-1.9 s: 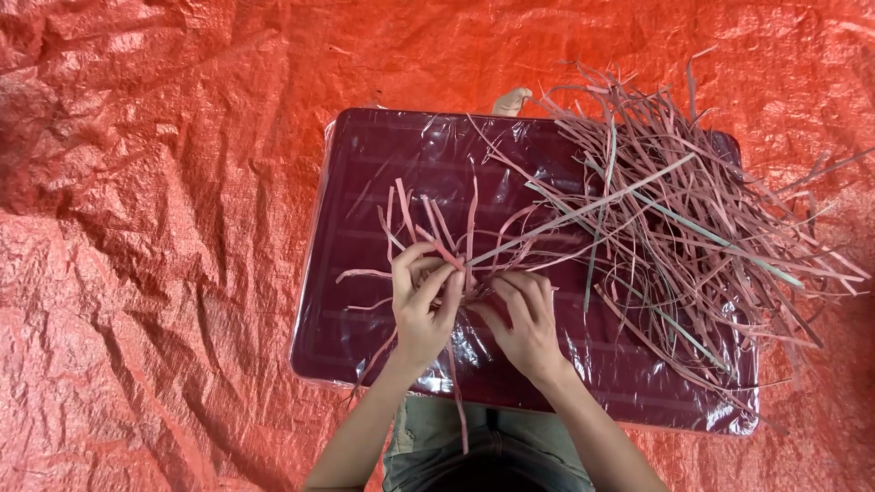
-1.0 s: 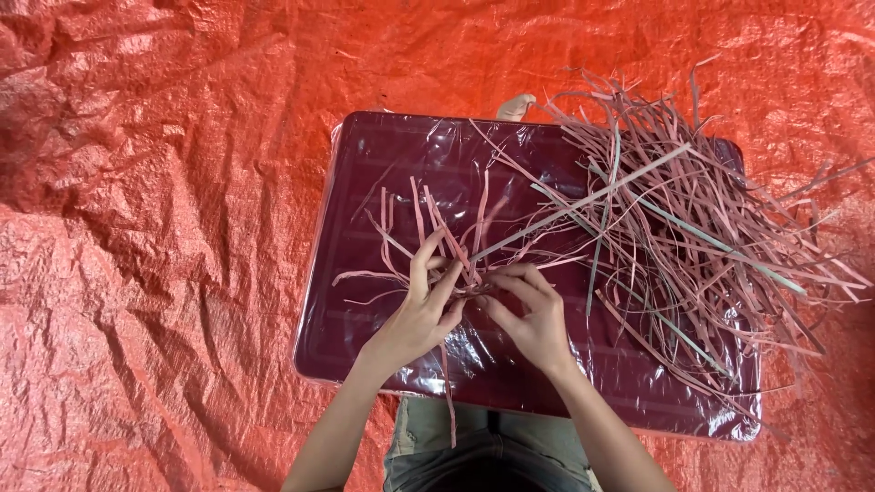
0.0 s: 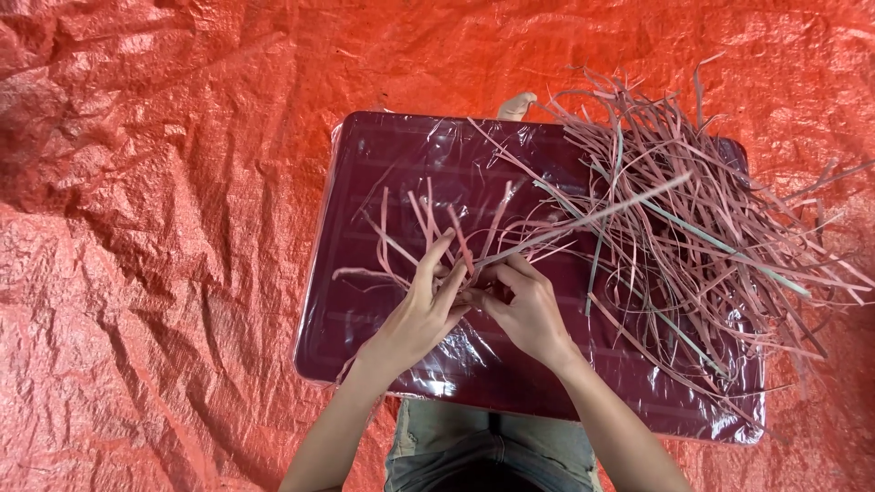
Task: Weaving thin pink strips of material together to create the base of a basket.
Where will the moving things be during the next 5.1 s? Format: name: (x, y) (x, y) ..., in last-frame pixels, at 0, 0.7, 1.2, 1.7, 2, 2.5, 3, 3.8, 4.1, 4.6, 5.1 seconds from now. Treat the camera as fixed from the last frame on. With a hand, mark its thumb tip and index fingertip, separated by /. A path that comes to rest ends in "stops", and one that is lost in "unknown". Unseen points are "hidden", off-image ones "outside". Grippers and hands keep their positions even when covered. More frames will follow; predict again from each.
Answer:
partly woven pink strip basket base: (469, 279) (447, 289) (448, 294) (444, 296) (443, 293) (445, 293) (446, 296) (446, 289) (446, 286) (442, 262) (440, 259)
left hand: (465, 303)/(465, 264) (459, 305)/(451, 260) (441, 268)/(444, 267) (437, 268)/(454, 244) (442, 264)/(452, 253) (444, 268)/(447, 264) (450, 265)/(455, 258) (454, 313)/(441, 271) (450, 306)/(441, 278) (446, 284)/(395, 250) (438, 286)/(417, 271)
right hand: (463, 293)/(478, 288) (461, 324)/(458, 264) (465, 317)/(465, 279) (461, 324)/(451, 287) (458, 321)/(457, 291) (458, 322)/(457, 287) (460, 322)/(464, 299) (467, 309)/(462, 286) (466, 307)/(461, 288) (484, 294)/(480, 284) (481, 288)/(487, 249)

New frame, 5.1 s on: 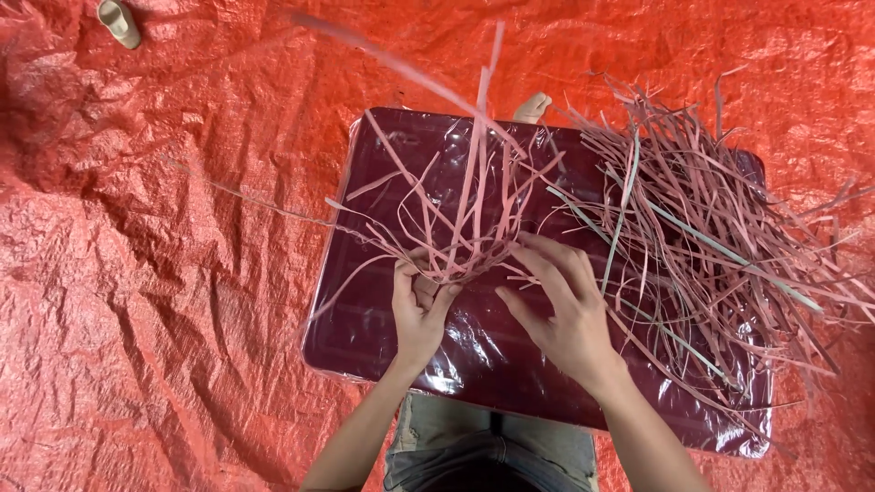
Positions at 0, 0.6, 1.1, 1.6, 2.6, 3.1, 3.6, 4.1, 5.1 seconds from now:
partly woven pink strip basket base: (458, 254) (471, 257) (527, 272) (542, 272) (553, 275) (555, 276) (559, 273) (565, 275) (565, 275)
left hand: (454, 281)/(434, 266) (458, 298)/(408, 280) (525, 291)/(512, 268) (532, 290)/(522, 278) (547, 295)/(553, 246) (543, 290)/(560, 280) (556, 292)/(570, 268) (571, 276)/(583, 261) (543, 277)/(575, 256)
right hand: (499, 285)/(508, 246) (492, 275)/(515, 268) (530, 289)/(550, 276) (554, 291)/(581, 275) (569, 281)/(567, 279) (579, 286)/(573, 276) (565, 285)/(567, 277) (580, 277)/(571, 278) (575, 279)/(575, 271)

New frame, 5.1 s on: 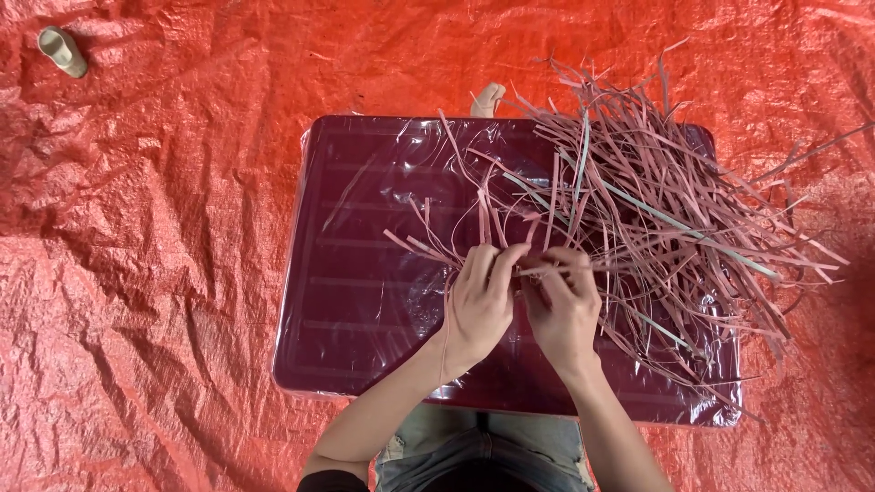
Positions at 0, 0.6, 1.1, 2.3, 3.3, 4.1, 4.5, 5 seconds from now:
partly woven pink strip basket base: (520, 269) (519, 267) (519, 267) (508, 263) (502, 266) (500, 264) (495, 264) (492, 261)
left hand: (498, 273)/(525, 249) (513, 269)/(512, 254) (524, 270)/(520, 268) (488, 236)/(477, 247) (508, 290)/(480, 251) (490, 282)/(488, 259) (486, 280)/(482, 262) (477, 267)/(480, 236)
right hand: (531, 271)/(529, 264) (518, 279)/(518, 276) (527, 273)/(523, 269) (560, 257)/(644, 223) (523, 252)/(524, 257) (508, 256)/(505, 253) (507, 253)/(510, 252) (498, 254)/(496, 253)

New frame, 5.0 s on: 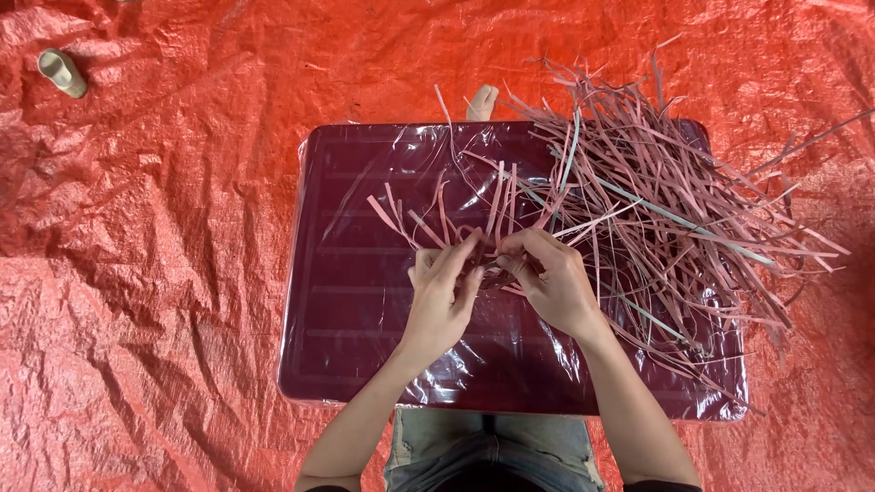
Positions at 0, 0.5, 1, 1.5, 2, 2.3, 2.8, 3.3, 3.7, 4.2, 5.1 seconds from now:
partly woven pink strip basket base: (491, 262) (494, 260) (458, 248) (444, 257) (444, 258) (447, 255) (463, 263) (464, 270) (453, 283) (463, 270) (452, 267)
left hand: (476, 269)/(478, 239) (489, 278)/(495, 247) (463, 284)/(423, 238) (448, 284)/(416, 251) (451, 277)/(417, 250) (450, 273)/(414, 247) (473, 280)/(429, 249) (485, 295)/(441, 263) (476, 305)/(427, 271) (485, 290)/(466, 263) (461, 273)/(444, 262)
right hand: (496, 256)/(495, 255) (502, 264)/(492, 262) (492, 263)/(498, 246) (471, 261)/(480, 232) (475, 259)/(468, 248) (485, 263)/(482, 234) (504, 259)/(503, 249) (496, 236)/(502, 235) (484, 250)/(479, 252) (482, 261)/(482, 247) (458, 277)/(464, 264)

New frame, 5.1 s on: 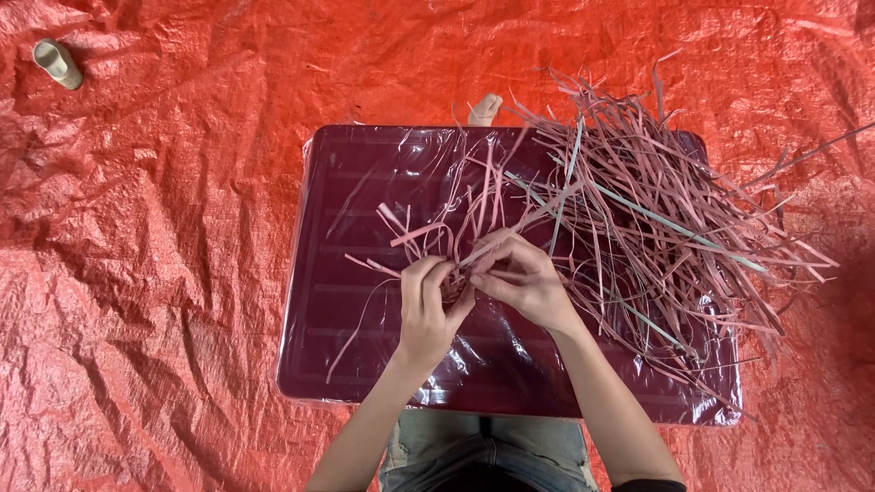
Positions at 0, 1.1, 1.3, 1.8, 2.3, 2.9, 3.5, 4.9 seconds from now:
partly woven pink strip basket base: (461, 271) (470, 264) (470, 265) (451, 262) (442, 265) (460, 277) (432, 278) (428, 276)
left hand: (468, 276)/(452, 265) (474, 276)/(463, 266) (476, 277)/(469, 267) (463, 269)/(460, 261) (456, 272)/(448, 257) (469, 282)/(459, 269) (434, 280)/(409, 241) (432, 287)/(417, 272)
right hand: (467, 280)/(474, 268) (489, 256)/(494, 229) (499, 251)/(499, 253) (636, 238)/(624, 246) unknown

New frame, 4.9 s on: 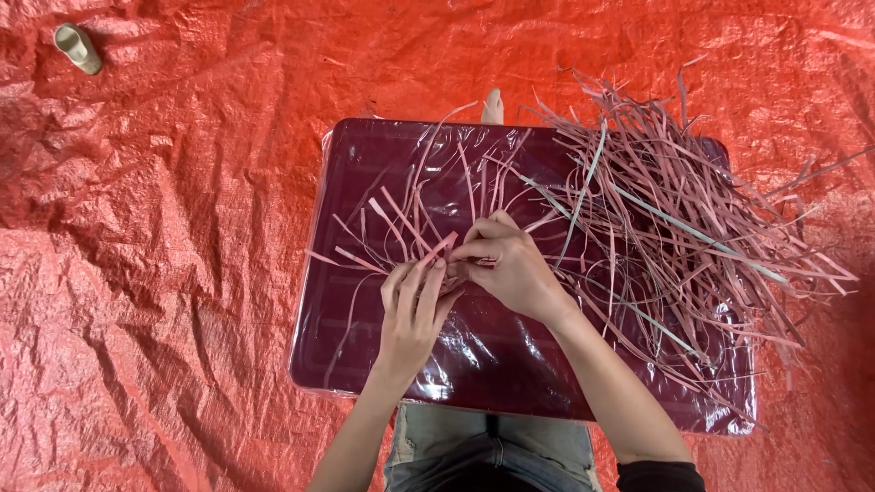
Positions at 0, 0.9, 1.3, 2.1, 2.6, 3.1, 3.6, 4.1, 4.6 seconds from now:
partly woven pink strip basket base: (450, 271) (455, 281) (454, 281) (501, 295) (505, 293) (487, 292) (484, 283) (470, 279) (464, 279)
left hand: (453, 282)/(439, 266) (472, 292)/(459, 266) (450, 291)/(428, 263) (496, 321)/(466, 290) (511, 324)/(464, 274) (512, 304)/(466, 281) (498, 302)/(464, 269) (482, 294)/(471, 273) (481, 294)/(460, 271)
right hand: (455, 266)/(453, 263) (535, 282)/(537, 273) (655, 381)/(688, 388) (578, 310)/(588, 293) (571, 299)/(575, 277) (535, 338)/(530, 321) (521, 276)/(520, 262) (498, 270)/(492, 266) (492, 279)/(478, 275)

